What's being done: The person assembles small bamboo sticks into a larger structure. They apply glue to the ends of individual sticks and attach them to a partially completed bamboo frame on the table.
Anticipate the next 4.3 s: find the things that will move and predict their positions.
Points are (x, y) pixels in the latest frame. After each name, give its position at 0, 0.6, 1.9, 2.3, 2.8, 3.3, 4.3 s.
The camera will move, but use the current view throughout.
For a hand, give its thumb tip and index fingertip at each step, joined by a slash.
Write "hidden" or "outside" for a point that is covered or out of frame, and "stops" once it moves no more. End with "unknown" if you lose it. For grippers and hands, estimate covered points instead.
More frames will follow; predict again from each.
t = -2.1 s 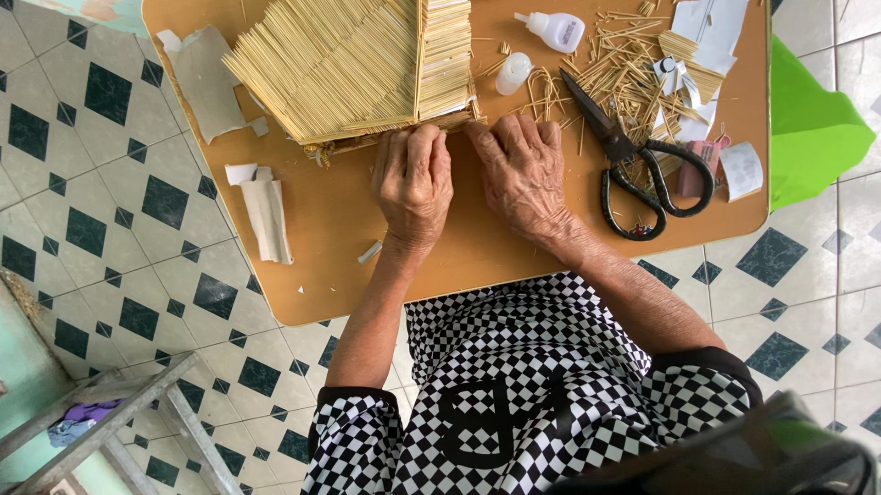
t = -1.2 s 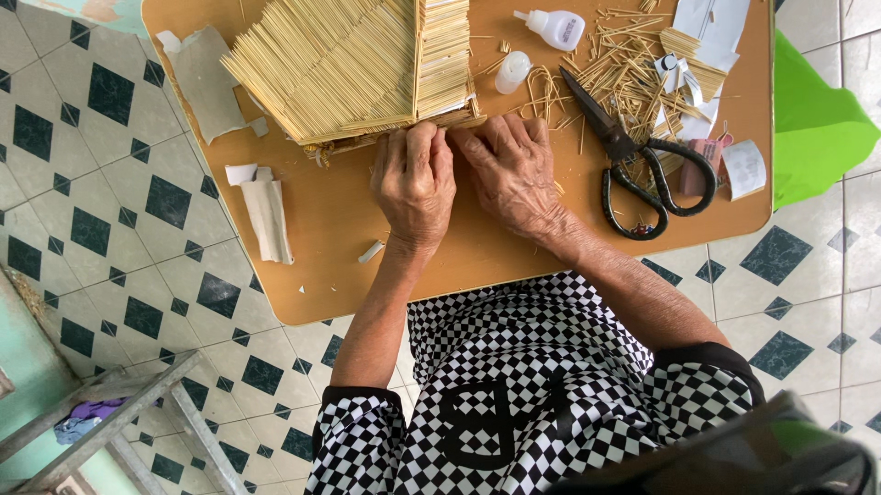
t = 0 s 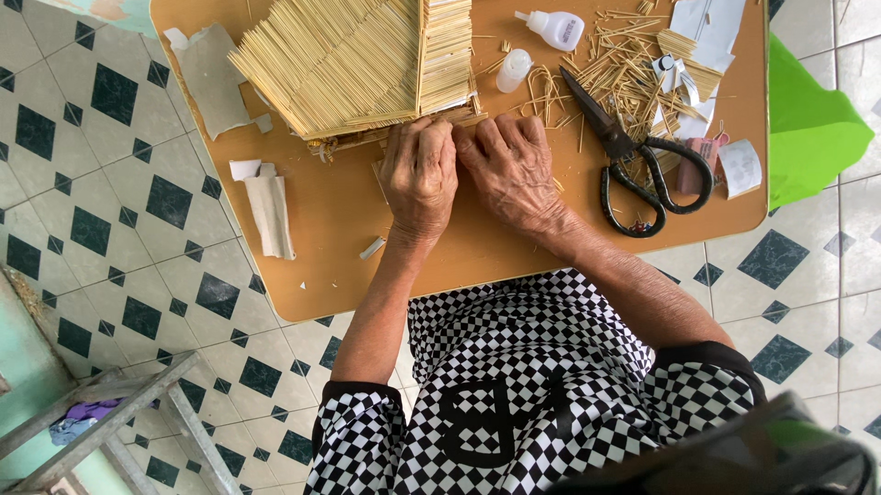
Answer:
left hand: (449, 122)/(445, 124) (448, 125)/(443, 125) (425, 145)/(426, 118) (433, 150)/(440, 123) (426, 148)/(435, 120) (377, 170)/(373, 140) (384, 178)/(385, 157)
right hand: (473, 145)/(452, 131) (465, 147)/(456, 135) (440, 131)/(440, 122) (443, 130)/(446, 121) (440, 129)/(445, 120) (416, 126)/(415, 123) (418, 125)/(424, 122)

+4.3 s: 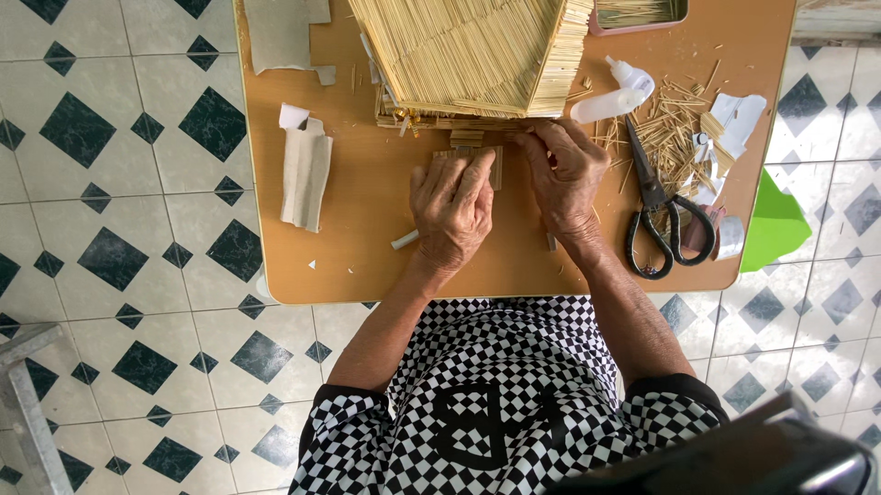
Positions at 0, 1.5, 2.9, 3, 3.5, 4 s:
left hand: (483, 170)/(493, 150) (476, 165)/(489, 149) (483, 180)/(488, 150) (487, 187)/(482, 153) (484, 198)/(456, 154) (507, 193)/(489, 187)
right hand: (517, 129)/(523, 128) (521, 124)/(532, 120) (523, 133)/(535, 123) stops

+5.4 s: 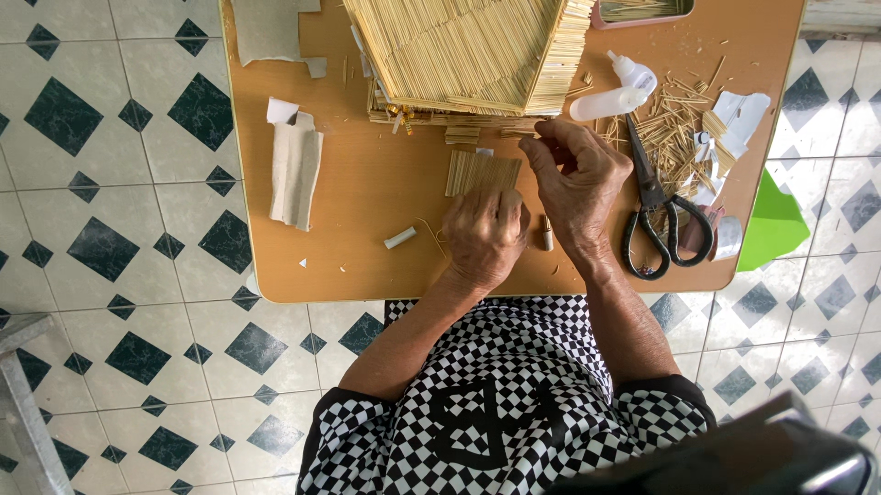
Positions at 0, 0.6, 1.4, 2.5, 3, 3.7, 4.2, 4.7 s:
left hand: (508, 193)/(510, 208) (534, 183)/(530, 199) (529, 195)/(525, 199) (521, 190)/(533, 175) (524, 190)/(536, 164) (520, 176)/(528, 162) (525, 173)/(532, 165) (514, 190)/(524, 182)

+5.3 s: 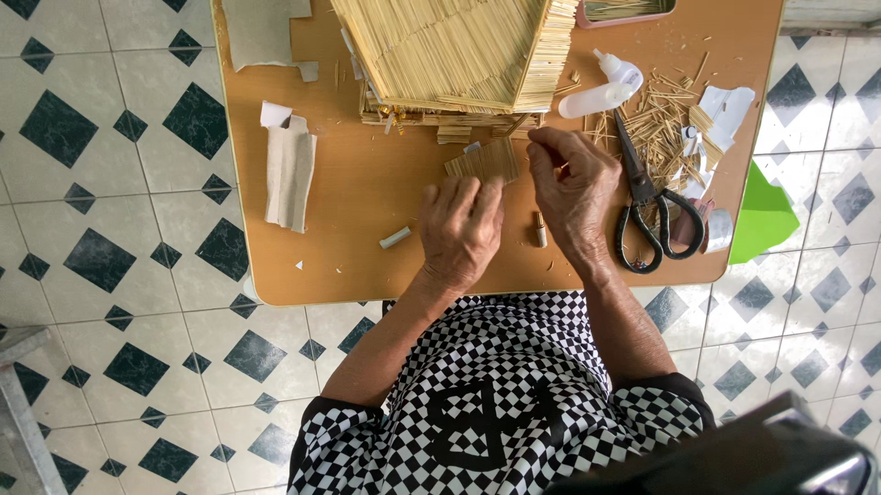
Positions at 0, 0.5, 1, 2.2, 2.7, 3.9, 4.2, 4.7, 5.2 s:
left hand: (491, 187)/(498, 179) (520, 157)/(521, 108) (519, 155)/(525, 107) (509, 165)/(514, 131) (494, 216)/(501, 190) (496, 219)/(499, 204) (493, 219)/(496, 203) (494, 219)/(499, 203) (498, 227)/(506, 202)
right hand: (534, 141)/(534, 132) (548, 138)/(539, 122) (542, 138)/(536, 122) (522, 131)/(529, 118) (515, 135)/(523, 122) (509, 133)/(509, 123) (509, 133)/(511, 120) (518, 135)/(514, 125) (562, 153)/(563, 144)

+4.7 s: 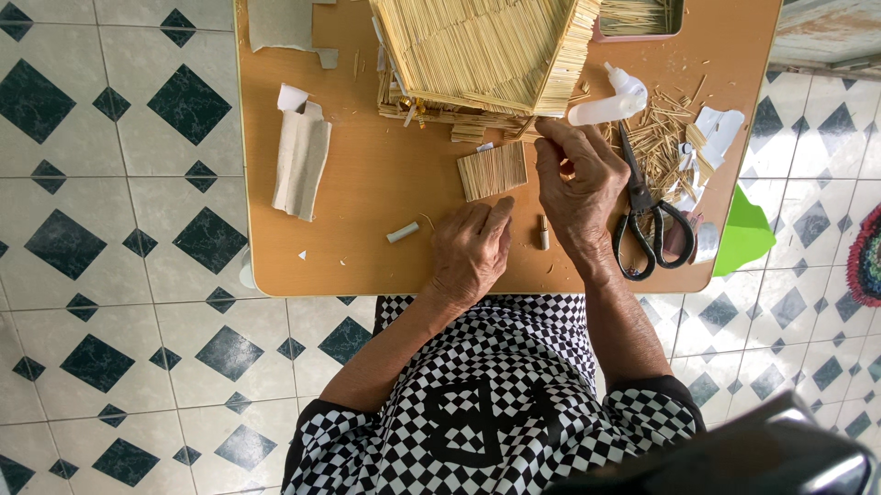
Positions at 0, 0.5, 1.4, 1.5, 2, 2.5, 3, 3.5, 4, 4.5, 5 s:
white glue bottle with nozzle: (628, 87) (628, 87) (620, 87) (658, 83) (655, 214) (554, 209) (461, 211) (604, 196) (724, 186) (830, 204) (880, 228)
left hand: (504, 218)/(511, 202) (512, 225)/(523, 200) (570, 258)/(571, 232) (568, 255)/(576, 231) (675, 244)/(670, 204) (566, 233)/(556, 204) (472, 232)/(458, 199) (598, 218)/(598, 179) (714, 204)/(719, 171) (824, 229)/(820, 195) (858, 246)/(873, 203)
right hand: (539, 135)/(536, 125) (577, 156)/(580, 148) (619, 95)/(631, 87) (650, 96)/(669, 83) (642, 229)/(660, 200) (616, 198)/(622, 196) (588, 199)/(595, 203) (575, 164)/(580, 167) (589, 174)/(591, 170) (584, 169)/(588, 161) (607, 188)/(618, 192)

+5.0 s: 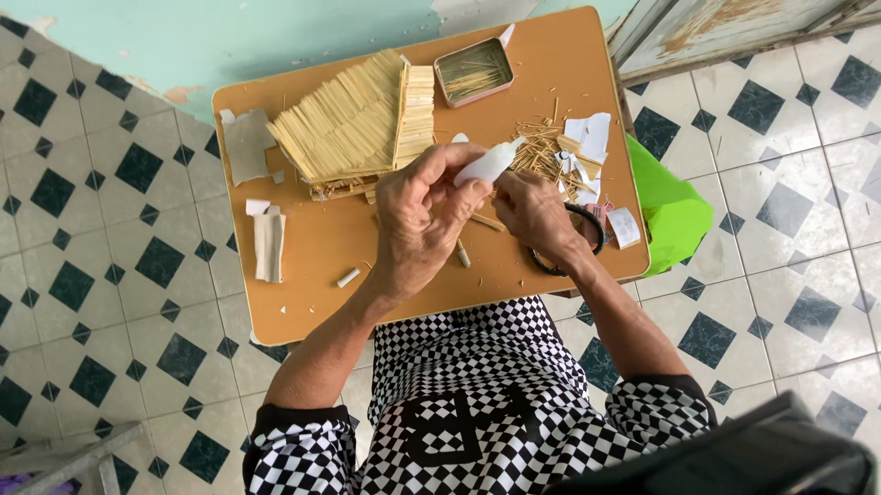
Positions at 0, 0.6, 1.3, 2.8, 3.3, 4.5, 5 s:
white glue bottle with nozzle: (489, 165) (512, 233) (524, 242) (516, 233) (521, 231) (527, 234) (528, 236)
single thin bamboo stick: hidden (574, 234) (564, 237) (569, 248) (564, 267) (570, 268) (573, 269)
left hand: (484, 180)/(482, 152) (497, 239)/(504, 215) (507, 245)/(520, 224) (505, 237)/(514, 219) (515, 230)/(521, 216) (522, 230)/(527, 218) (524, 231)/(529, 220)
right hand: (497, 204)/(507, 205) (605, 230)/(610, 224) (590, 228)/(593, 224) (594, 264)/(591, 264) (583, 295)/(576, 301) (591, 287)/(586, 295) (592, 287)/(590, 294)

